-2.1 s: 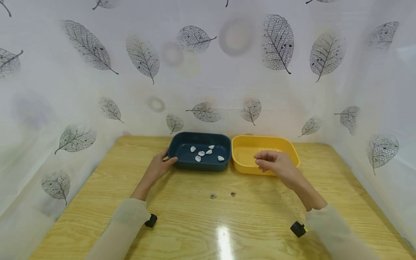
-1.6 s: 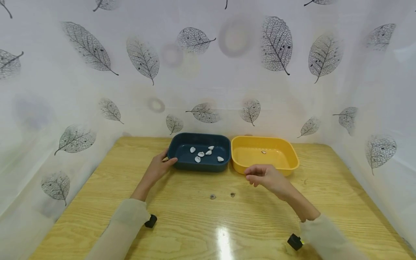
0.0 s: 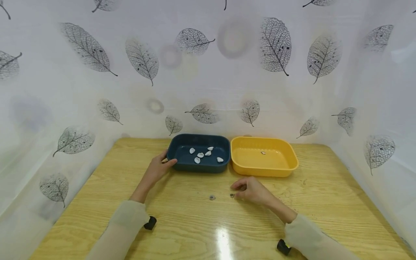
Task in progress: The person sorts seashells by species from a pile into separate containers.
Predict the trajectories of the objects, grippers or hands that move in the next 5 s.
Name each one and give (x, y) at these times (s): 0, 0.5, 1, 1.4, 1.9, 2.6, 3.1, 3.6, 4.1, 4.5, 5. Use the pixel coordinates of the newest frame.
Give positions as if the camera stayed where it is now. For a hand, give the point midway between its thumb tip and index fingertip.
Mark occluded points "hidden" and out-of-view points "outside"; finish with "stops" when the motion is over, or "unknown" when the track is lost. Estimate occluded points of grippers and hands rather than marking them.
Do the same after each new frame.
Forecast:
small brown-and-white seashell: (232, 196) (232, 196) (232, 196) (233, 195) (237, 188) (250, 166) (259, 152) (261, 144) (250, 154) stops
right hand: (232, 194) (231, 195) (231, 197) (234, 197) (237, 190) (250, 167) (258, 154) (260, 146) (261, 141) (258, 143) (251, 150)

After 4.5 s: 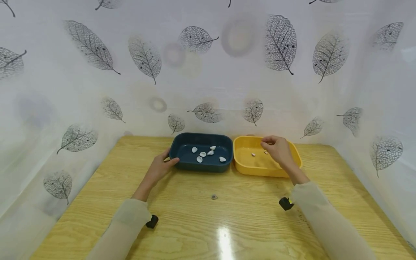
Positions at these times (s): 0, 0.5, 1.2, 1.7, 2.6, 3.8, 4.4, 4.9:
right hand: (261, 142) (254, 149) (237, 169) (232, 178) (218, 192) (213, 199) stops

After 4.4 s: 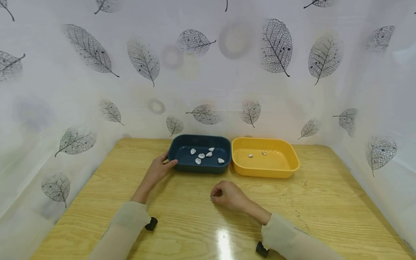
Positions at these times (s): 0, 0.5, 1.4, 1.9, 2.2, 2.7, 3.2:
small gray seashell: (212, 198) (215, 195) (225, 185) (238, 168) (247, 161) (259, 152) (262, 150)
right hand: (212, 200) (214, 199) (224, 188) (238, 171) (247, 164) (258, 153) (262, 151)

